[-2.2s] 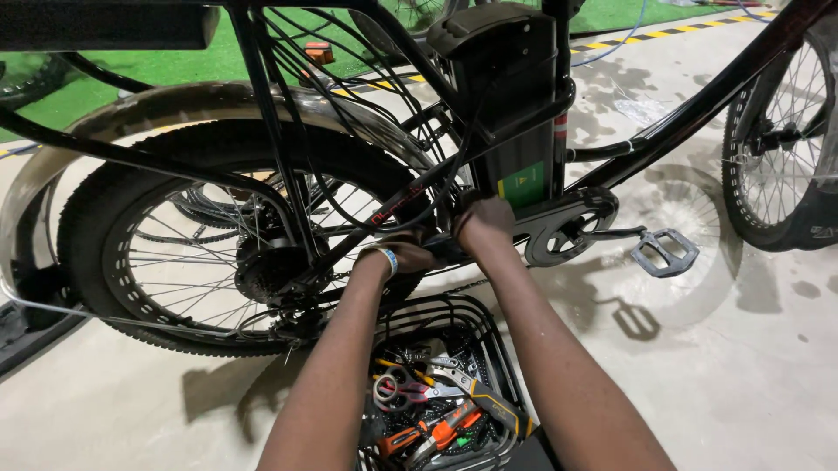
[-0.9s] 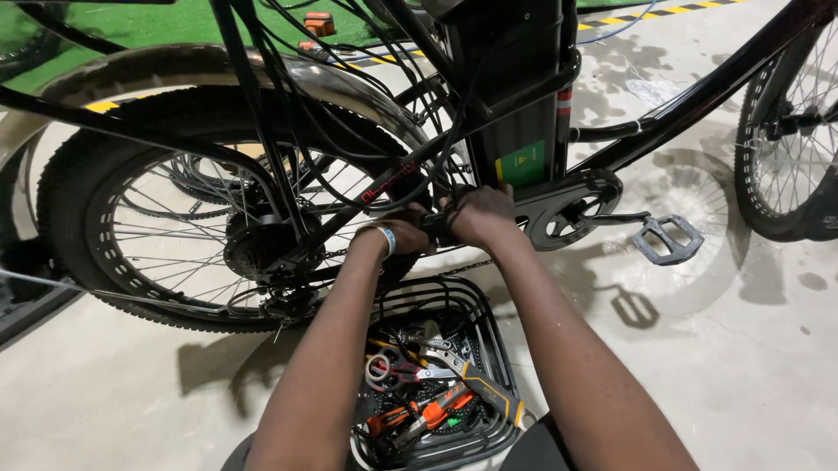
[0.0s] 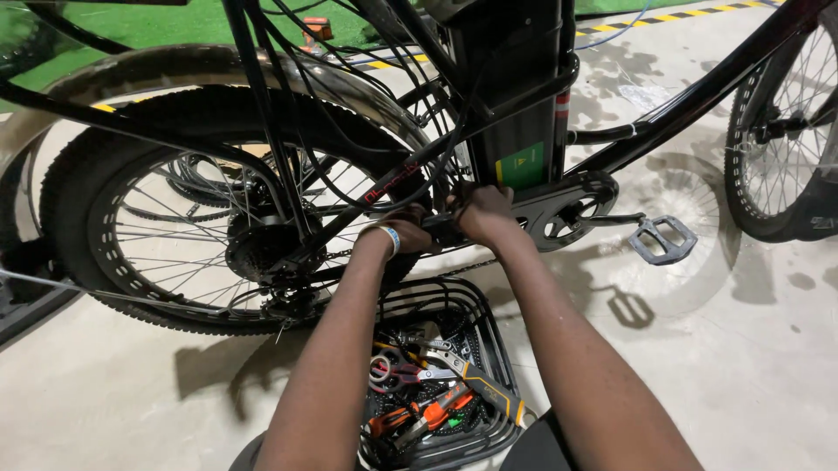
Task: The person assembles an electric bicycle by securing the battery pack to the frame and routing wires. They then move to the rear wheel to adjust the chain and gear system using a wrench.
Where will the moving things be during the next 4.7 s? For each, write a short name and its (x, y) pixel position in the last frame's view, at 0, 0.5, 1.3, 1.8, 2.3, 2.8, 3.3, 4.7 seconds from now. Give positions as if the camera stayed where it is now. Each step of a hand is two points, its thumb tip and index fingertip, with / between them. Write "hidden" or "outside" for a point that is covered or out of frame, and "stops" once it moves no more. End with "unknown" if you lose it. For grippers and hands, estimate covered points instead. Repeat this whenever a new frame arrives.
black electrical cable: (437, 196) (444, 195) (445, 194) (445, 192) (454, 182) (462, 165) (460, 160) (458, 172)
left hand: (445, 225)/(426, 206) (442, 211)/(423, 196) (435, 199)/(419, 188) (427, 197)/(415, 190) (414, 191)/(403, 188) (442, 169)/(431, 167) (452, 169)/(439, 167) (465, 183)/(457, 178)
right hand: (452, 195)/(462, 210) (457, 202)/(460, 199) (475, 204)/(473, 201) (480, 191)/(477, 190) (480, 182)/(488, 187) (484, 177)/(489, 165) (483, 189)/(481, 176) (477, 174)/(481, 174)

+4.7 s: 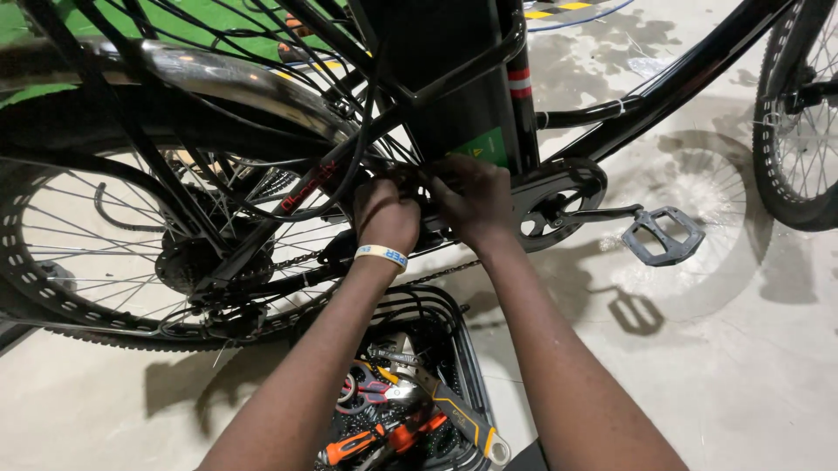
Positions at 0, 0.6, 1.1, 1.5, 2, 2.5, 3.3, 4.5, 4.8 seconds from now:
black electrical cable: (409, 177) (399, 172) (399, 173) (410, 179) (411, 176) (406, 180) (405, 168) (384, 152) (357, 184)
left hand: (413, 190)/(410, 184) (389, 188)/(390, 184) (392, 184)/(382, 173) (387, 183)/(381, 171) (398, 175)/(389, 160) (400, 175)/(391, 161) (399, 179)/(392, 165) (383, 148)/(396, 153) (354, 205)/(360, 198)
right hand: (430, 178)/(437, 178) (422, 212)/(430, 202) (437, 195)/(444, 188) (444, 188)/(440, 175) (437, 180)/(447, 159) (428, 190)/(430, 169) (420, 199)/(432, 185) (398, 186)/(401, 163) (373, 189)/(387, 174)

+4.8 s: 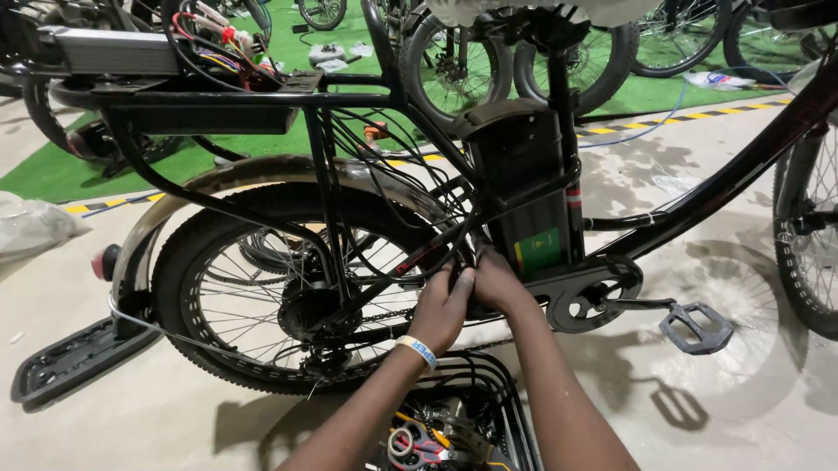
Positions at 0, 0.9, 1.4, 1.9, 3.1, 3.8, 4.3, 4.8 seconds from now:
black electrical cable: (458, 255) (421, 265) (390, 249) (391, 209) (381, 221) (377, 182) (382, 221) (385, 206)
left hand: (472, 267)/(463, 265) (422, 267)/(425, 281) (381, 245)/(373, 237) (382, 202)/(372, 193) (373, 218)/(370, 227) (400, 189)/(407, 181) (385, 227)/(388, 238) (385, 211)/(380, 224)
right hand: (466, 260)/(472, 251) (461, 291)/(464, 279) (464, 277)/(466, 265) (468, 288)/(473, 284) (511, 166)/(536, 163) (518, 161)/(529, 172) (517, 176)/(544, 170) (519, 183)/(533, 167)

